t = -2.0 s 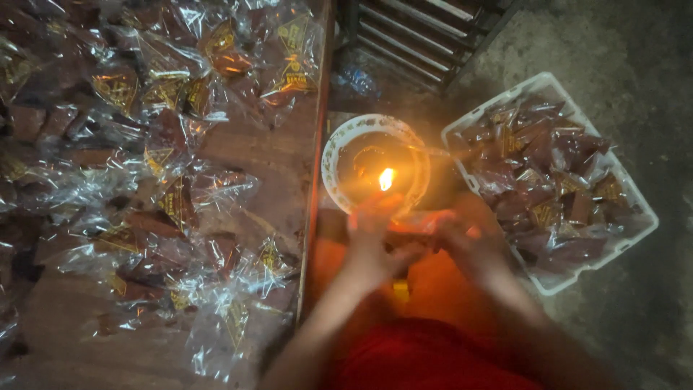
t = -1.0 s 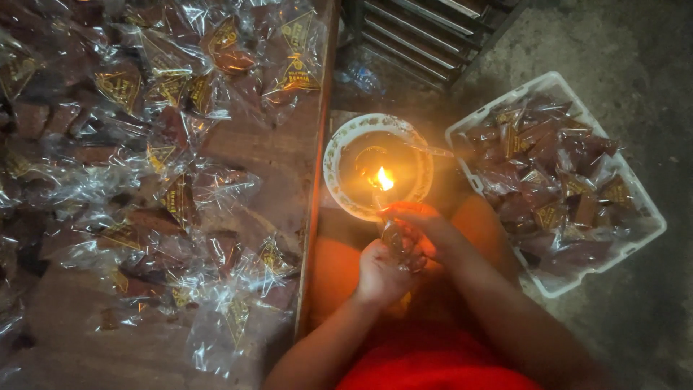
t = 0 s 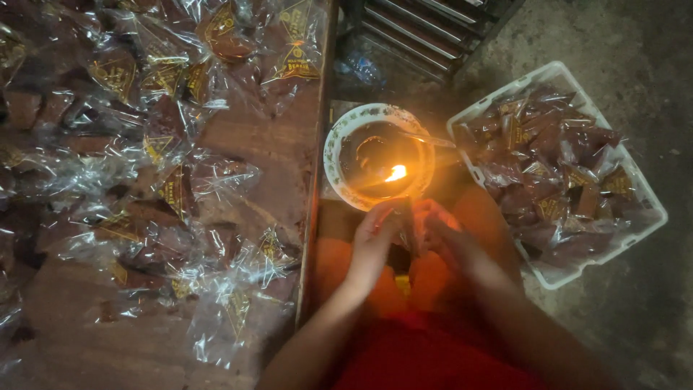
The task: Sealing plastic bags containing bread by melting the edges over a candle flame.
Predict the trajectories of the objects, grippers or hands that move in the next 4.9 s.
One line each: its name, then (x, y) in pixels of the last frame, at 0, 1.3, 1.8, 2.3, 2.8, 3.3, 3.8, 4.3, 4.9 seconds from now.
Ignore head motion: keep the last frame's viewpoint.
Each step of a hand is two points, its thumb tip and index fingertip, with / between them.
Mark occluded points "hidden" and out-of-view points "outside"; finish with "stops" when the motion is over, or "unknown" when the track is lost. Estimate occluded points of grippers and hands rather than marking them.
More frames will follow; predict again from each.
clear bag of brown bread with gold label: (407, 227) (417, 229) (405, 234) (402, 234) (411, 246) (393, 233) (405, 239) (413, 238) (541, 205)
left hand: (400, 218)/(403, 197) (437, 249)/(404, 194) (372, 212)/(379, 228) (369, 208)/(370, 190) (419, 227)/(416, 237) (355, 198)/(351, 219) (414, 264)/(406, 219) (399, 233)/(399, 225) (265, 283)/(262, 238)
right hand: (424, 215)/(412, 212) (431, 211)/(439, 222) (479, 185)/(490, 189) (453, 216)/(456, 218) (396, 254)/(413, 210) (409, 220)/(404, 203) (415, 212)/(417, 218) (425, 227)/(441, 232) (542, 203)/(541, 201)

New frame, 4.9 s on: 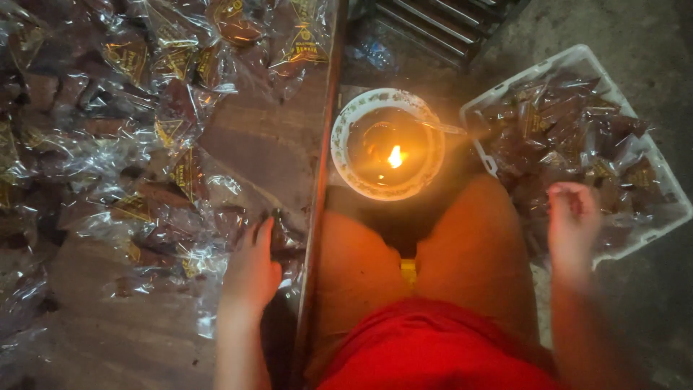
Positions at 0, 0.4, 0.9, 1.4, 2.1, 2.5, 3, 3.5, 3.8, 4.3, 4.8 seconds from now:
clear bag of brown bread with gold label: (277, 236) (262, 226) (396, 234) (420, 235) (409, 238) (407, 234) (396, 215) (422, 242) (488, 159) hidden hidden
clear bag of brown bread with gold label: (285, 275) (285, 275) (285, 275) (285, 275) (285, 275) (285, 275) (285, 275) (285, 275) (285, 275) (285, 275) (276, 251)
left hand: (271, 264)/(268, 220) (273, 231)/(252, 223) (381, 227)/(370, 204) (399, 241)/(398, 237) (409, 234)/(402, 217) (404, 248)/(412, 245) (403, 229)/(395, 216) (417, 268)/(413, 212) (415, 261)/(412, 217) (359, 239)/(367, 218) (250, 235)/(253, 234)
right hand: (555, 191)/(555, 189) (490, 192)/(487, 194) (410, 248)/(415, 231) (466, 207)/(452, 206) (418, 227)/(412, 231) (395, 227)/(402, 234) (394, 189)/(404, 200) (425, 247)/(425, 237) (464, 171)/(465, 154) (459, 192)/(471, 186) (435, 231)/(423, 225)

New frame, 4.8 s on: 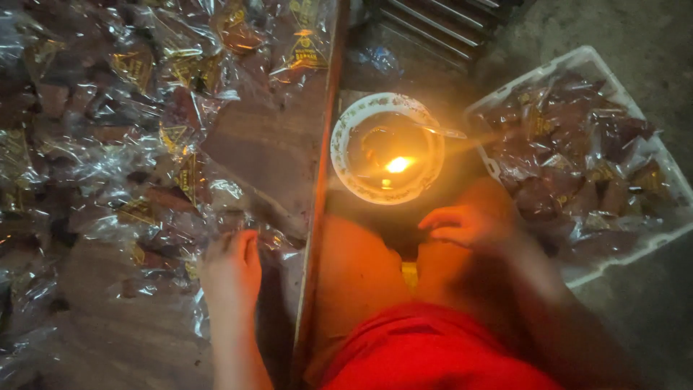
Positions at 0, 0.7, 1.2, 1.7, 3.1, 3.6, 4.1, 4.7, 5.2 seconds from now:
clear bag of brown bread with gold label: (271, 256) (399, 237) (400, 237) (401, 236) (507, 162) hidden hidden hidden hidden
clear bag of brown bread with gold label: (194, 179) (194, 179) (194, 179) (194, 179) (194, 179) (194, 179) (194, 179) (387, 226) (413, 261)
left hand: (250, 239)/(252, 238) (391, 250)/(375, 212) (375, 237)/(374, 209) (412, 235)/(407, 223) (402, 232)/(398, 204) (396, 229)/(394, 217) (257, 213)/(254, 183) (362, 236)/(366, 206) (397, 261)/(396, 252)
right hand: (434, 236)/(423, 230) (392, 244)/(399, 231) (415, 246)/(420, 218) (414, 214)/(415, 227) (483, 167)/(494, 166) (434, 219)/(443, 218) (407, 237)/(419, 234) (377, 250)/(401, 212) (451, 231)/(451, 229)

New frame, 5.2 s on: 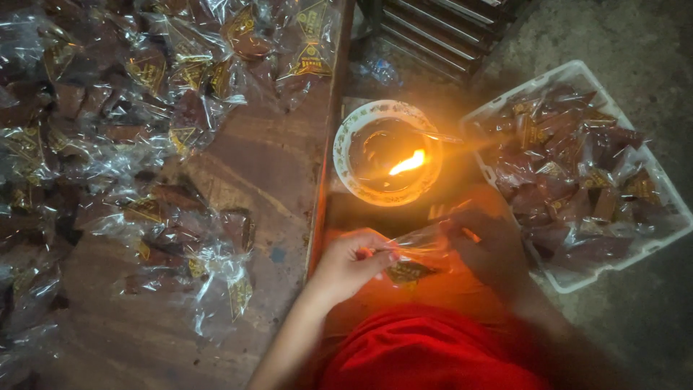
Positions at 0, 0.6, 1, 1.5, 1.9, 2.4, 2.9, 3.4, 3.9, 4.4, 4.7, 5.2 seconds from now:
clear bag of brown bread with gold label: (412, 256) (405, 234) (398, 235) (396, 225) (401, 211) (408, 234) (490, 224) (410, 244) (397, 216) (410, 238) (518, 195) hidden
clear bag of brown bread with gold label: (235, 229) (235, 229) (235, 229) (235, 229) (235, 229) (235, 229) (235, 229) (235, 229) (235, 229) (235, 229) (235, 229) (316, 231)
left hand: (395, 258)/(395, 250) (412, 259)/(399, 213) (405, 248)/(405, 231) (393, 229)/(407, 230) (395, 228)/(395, 221) (393, 230)/(399, 217) (416, 257)/(410, 221) (421, 268)/(429, 247) (402, 231)/(400, 226) (401, 260)/(412, 220) (302, 229)/(297, 211) (318, 234)/(313, 199)
right hand: (447, 229)/(448, 226) (430, 231)/(430, 242) (421, 218)/(426, 218) (380, 201)/(399, 214) (396, 179)/(415, 176) (431, 217)/(417, 219) (498, 229)/(493, 208) (411, 236)/(413, 239) (397, 193)/(398, 189) (412, 254)/(412, 229) (507, 205)/(523, 188) (475, 217)/(487, 194)

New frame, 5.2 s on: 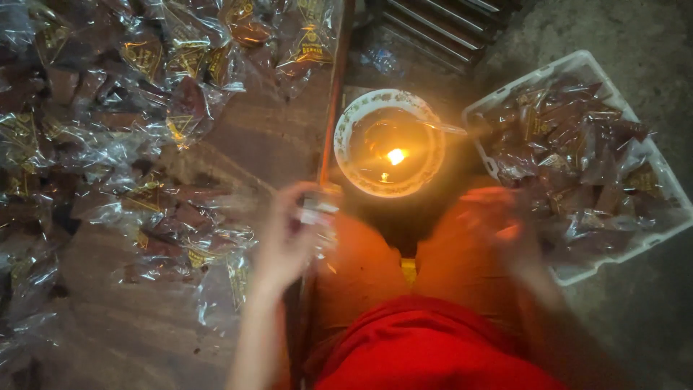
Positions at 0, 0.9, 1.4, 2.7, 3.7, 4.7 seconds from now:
clear bag of brown bread with gold label: (316, 222) (413, 217) (433, 233) (400, 224) (401, 216) hidden
left hand: (318, 225)/(314, 190) (360, 203)/(365, 204) (411, 230)/(407, 236) (415, 224)/(412, 232) (403, 224)/(394, 201) (322, 216)/(331, 197)
right hand: (478, 209)/(491, 186) (467, 198)/(453, 201) (468, 186)/(478, 178) unknown

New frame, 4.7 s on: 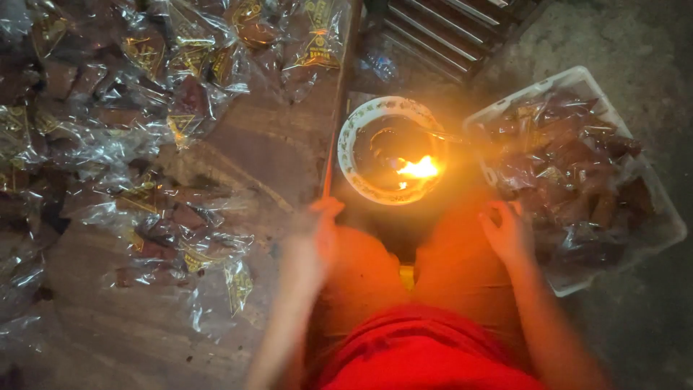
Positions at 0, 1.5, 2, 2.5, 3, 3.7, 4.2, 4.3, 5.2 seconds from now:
clear bag of brown bread with gold label: (197, 198) (421, 233) (405, 234) (406, 222) (404, 231) (511, 178) (489, 166) hidden hidden
clear bag of brown bread with gold label: (207, 256) (207, 256) (207, 256) (207, 256) (207, 256) (207, 256) (207, 256) (207, 256) (367, 211)
left hand: (324, 223)/(334, 203) (394, 252)/(392, 247) (407, 242)/(402, 218) (412, 233)/(412, 232) (401, 244)/(389, 204) (418, 259)/(418, 219) (411, 256)/(413, 231) (406, 249)/(407, 228) (341, 236)/(347, 238)
right hand: (478, 217)/(490, 207) (425, 247)/(434, 223) (411, 233)/(418, 247) (407, 203)/(404, 203) (404, 231)/(411, 222) (508, 192)/(518, 175) (469, 180)/(476, 178) (469, 187)/(476, 183) (422, 260)/(420, 225)

